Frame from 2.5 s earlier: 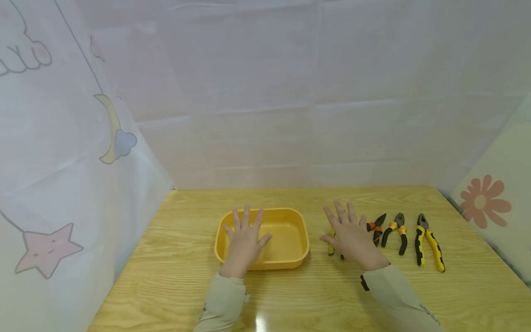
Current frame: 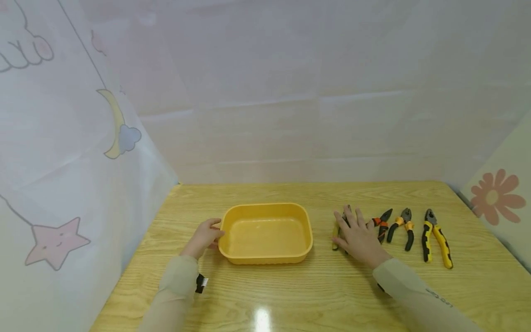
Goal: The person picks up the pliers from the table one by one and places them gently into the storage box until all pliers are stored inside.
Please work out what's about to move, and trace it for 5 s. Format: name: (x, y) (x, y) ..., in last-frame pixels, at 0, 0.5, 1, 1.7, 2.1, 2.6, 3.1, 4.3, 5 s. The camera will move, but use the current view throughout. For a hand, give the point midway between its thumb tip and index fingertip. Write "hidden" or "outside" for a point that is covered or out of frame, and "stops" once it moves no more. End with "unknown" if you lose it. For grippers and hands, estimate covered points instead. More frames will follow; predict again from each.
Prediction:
green and yellow combination pliers: (344, 230) (344, 230) (344, 230) (345, 224) (340, 221) (342, 221) (345, 219) (341, 213) (324, 212)
right hand: (340, 227) (340, 228) (336, 227) (338, 225) (335, 225) (339, 224) (342, 223) (344, 219) (327, 221)

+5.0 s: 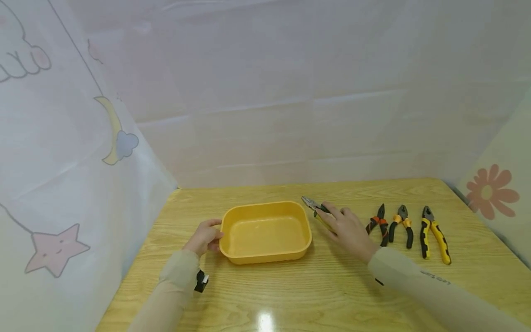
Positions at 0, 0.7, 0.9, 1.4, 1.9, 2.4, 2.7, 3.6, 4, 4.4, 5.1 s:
green and yellow combination pliers: (322, 211) (301, 215) (295, 216) (288, 216) (283, 219) (276, 223) (273, 225) (267, 235) (267, 238) stops
right hand: (326, 221) (310, 224) (304, 225) (296, 226) (291, 227) (284, 232) (280, 233) (272, 242) stops

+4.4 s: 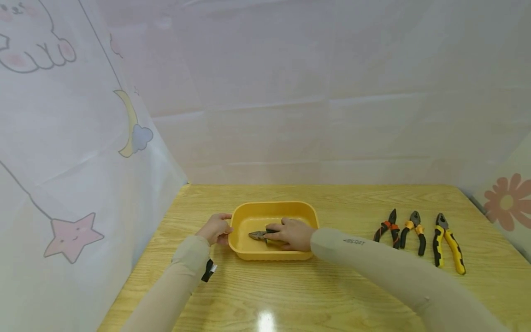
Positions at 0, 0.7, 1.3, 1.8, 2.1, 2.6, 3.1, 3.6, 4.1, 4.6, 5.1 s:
right hand: (278, 245) (279, 246) (294, 234) (305, 227) (311, 227) (321, 229) (333, 229) (339, 232) (347, 233) (354, 231) (362, 230)

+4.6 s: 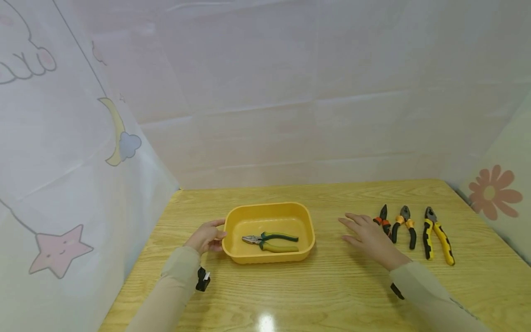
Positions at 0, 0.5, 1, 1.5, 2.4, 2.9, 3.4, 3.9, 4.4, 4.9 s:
red and black needle-nose pliers: (382, 223) (382, 223) (382, 223) (382, 223) (381, 224) (379, 223) (379, 224) (379, 223) (375, 215) (368, 210)
right hand: (347, 229) (355, 228) (363, 226) (369, 225) (377, 223) (373, 226) (374, 225) (378, 226) (373, 219) (367, 216)

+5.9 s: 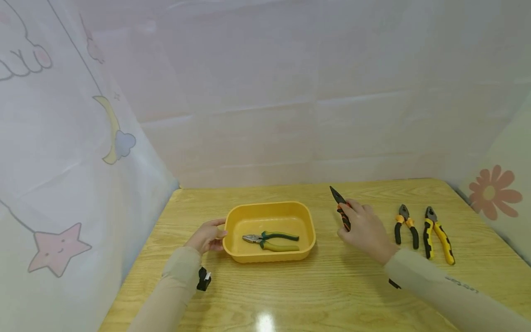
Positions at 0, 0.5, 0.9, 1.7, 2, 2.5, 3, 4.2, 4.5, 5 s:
red and black needle-nose pliers: (344, 207) (324, 211) (310, 216) (294, 220) (290, 220) (284, 222) (280, 219) (278, 225) stops
right hand: (348, 216) (330, 220) (318, 224) (302, 229) (299, 229) (294, 230) (291, 227) (286, 229) (286, 231) (286, 235)

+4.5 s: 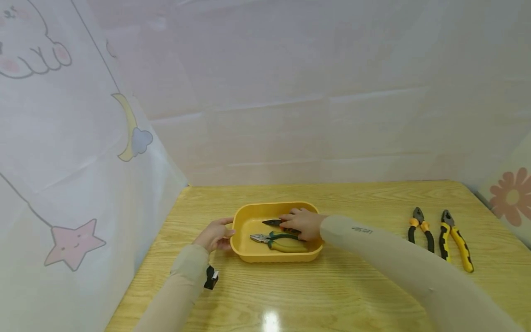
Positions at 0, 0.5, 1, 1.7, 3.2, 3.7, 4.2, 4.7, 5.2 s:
right hand: (294, 232) (294, 236) (295, 230) (317, 228) (349, 229) (359, 230) (373, 231) (382, 232) (387, 232)

